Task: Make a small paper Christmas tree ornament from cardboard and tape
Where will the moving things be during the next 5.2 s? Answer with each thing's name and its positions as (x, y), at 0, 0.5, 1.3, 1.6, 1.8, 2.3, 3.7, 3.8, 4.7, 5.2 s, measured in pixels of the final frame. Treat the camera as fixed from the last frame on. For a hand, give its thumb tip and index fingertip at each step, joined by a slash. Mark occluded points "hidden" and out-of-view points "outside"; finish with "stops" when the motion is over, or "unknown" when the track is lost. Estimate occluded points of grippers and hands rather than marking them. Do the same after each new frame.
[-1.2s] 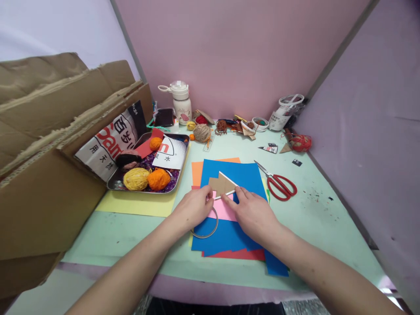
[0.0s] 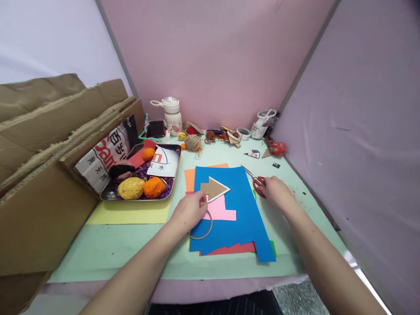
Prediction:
red-handled scissors: (257, 181) (246, 200) (248, 212) (256, 207) (264, 199) (239, 215) (239, 211) (247, 206) (269, 192) (269, 192)
right hand: (261, 183)/(265, 186) (249, 208)/(250, 197) (252, 222)/(251, 212) (257, 217)/(258, 207) (262, 209)/(262, 199) (244, 220)/(248, 214) (246, 213)/(246, 208) (252, 207)/(252, 202) (211, 196)/(218, 196) (211, 203)/(218, 196)

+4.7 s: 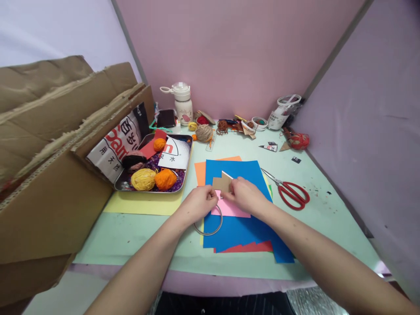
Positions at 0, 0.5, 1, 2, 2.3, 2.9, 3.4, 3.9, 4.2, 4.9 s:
thin roll of tape: (208, 220) (209, 220) (210, 220) (220, 218) (221, 214) (212, 201) stops
cardboard tree cutout: (223, 184) (224, 186) (232, 185) (233, 185) (233, 185) (236, 191) stops
left hand: (216, 198)/(215, 202) (217, 198)/(216, 202) (221, 198)/(219, 201) (229, 196)/(228, 199) (231, 195)/(226, 197) (234, 187)/(225, 192) (229, 191)/(221, 197) stops
right hand: (223, 191)/(230, 191) (223, 198)/(231, 191) (239, 197)/(236, 175) (233, 193)/(234, 197) (234, 191)/(236, 194) (245, 180)/(245, 185) (241, 182)/(241, 187) (241, 183)/(241, 187) (242, 185)/(242, 187) (245, 188)/(238, 190)

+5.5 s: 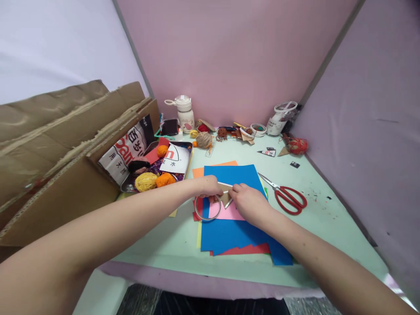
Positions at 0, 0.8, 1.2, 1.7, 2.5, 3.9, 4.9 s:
red-handled scissors: (282, 194) (282, 194) (282, 194) (282, 194) (282, 194) (283, 182) (236, 208)
thin roll of tape: (207, 207) (200, 208) stops
left hand: (222, 195)/(217, 200) (212, 195)/(206, 199) (210, 196)/(208, 195) stops
right hand: (237, 199)/(234, 199) (232, 202)/(224, 195) (231, 204)/(221, 195) (230, 204)/(218, 195) (227, 204)/(214, 193) (283, 190)/(289, 188) (242, 213)/(243, 207)

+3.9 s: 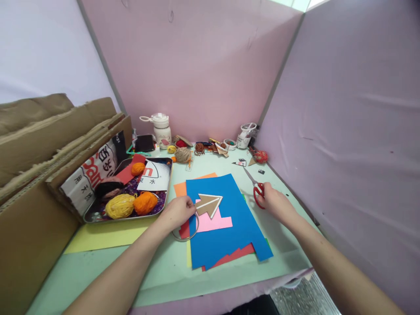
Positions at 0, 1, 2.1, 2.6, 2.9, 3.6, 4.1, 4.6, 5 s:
red-handled scissors: (257, 187) (223, 217) (238, 204) (261, 196) stops
thin roll of tape: (186, 226) (186, 226) (187, 225) (191, 206) (191, 206) (193, 219) (201, 226) (204, 228) (201, 229)
left hand: (194, 207)/(192, 211) (195, 208)/(193, 212) (198, 207)/(195, 211) (195, 190)/(191, 193) (192, 187)/(188, 192) (201, 198)/(197, 202) (209, 208)/(206, 210) (212, 210)/(209, 211) (209, 205)/(204, 213)
right hand: (257, 194)/(261, 192) (228, 220)/(228, 216) (242, 207)/(240, 202) (244, 198)/(240, 196) (204, 215)/(197, 212) (222, 197)/(217, 194) (214, 202)/(218, 205) (212, 209)/(216, 212) (217, 199)/(219, 204)

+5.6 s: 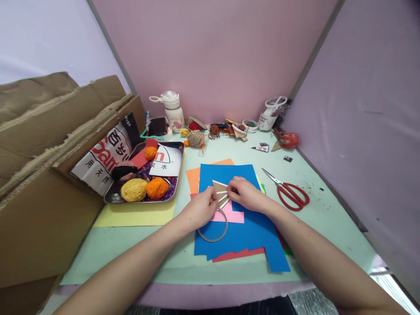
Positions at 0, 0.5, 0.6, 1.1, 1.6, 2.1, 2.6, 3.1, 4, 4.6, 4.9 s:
left hand: (215, 201)/(217, 202) (221, 201)/(224, 204) (221, 201)/(224, 204) (223, 201)/(226, 204) (222, 201)/(226, 202) (222, 203)/(225, 207) (220, 203)/(224, 206) (221, 202)/(225, 204) (217, 203)/(215, 206) stops
right hand: (230, 192)/(231, 196) (231, 192)/(232, 195) (231, 192)/(232, 195) (231, 192)/(232, 194) (231, 191)/(232, 194) (232, 192)/(234, 193) (242, 185)/(235, 186) (235, 205)/(228, 201) (235, 211)/(223, 200) (234, 212)/(220, 202) (276, 190)/(274, 186)

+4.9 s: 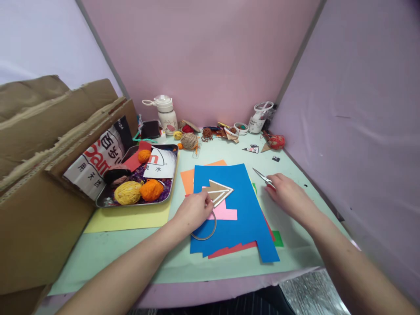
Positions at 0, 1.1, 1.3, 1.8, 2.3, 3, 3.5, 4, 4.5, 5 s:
red-handled scissors: (269, 182) (260, 192) (249, 210) (240, 210) (240, 210) (269, 189) stops
thin roll of tape: (203, 224) (203, 223) (203, 223) (203, 224) (203, 224) (196, 218) (197, 213) stops
left hand: (210, 202)/(209, 206) (210, 201)/(208, 206) (210, 201)/(208, 206) (211, 202)/(208, 207) (211, 202)/(208, 207) (211, 198)/(207, 203) (207, 190)/(204, 195) stops
right hand: (265, 187)/(263, 184) (262, 203)/(262, 192) (252, 218)/(251, 203) (243, 214)/(244, 210) (246, 213)/(245, 210) (270, 194)/(269, 188) (228, 208)/(219, 202) (222, 209)/(217, 192) (221, 207)/(217, 178) (214, 210)/(211, 180)

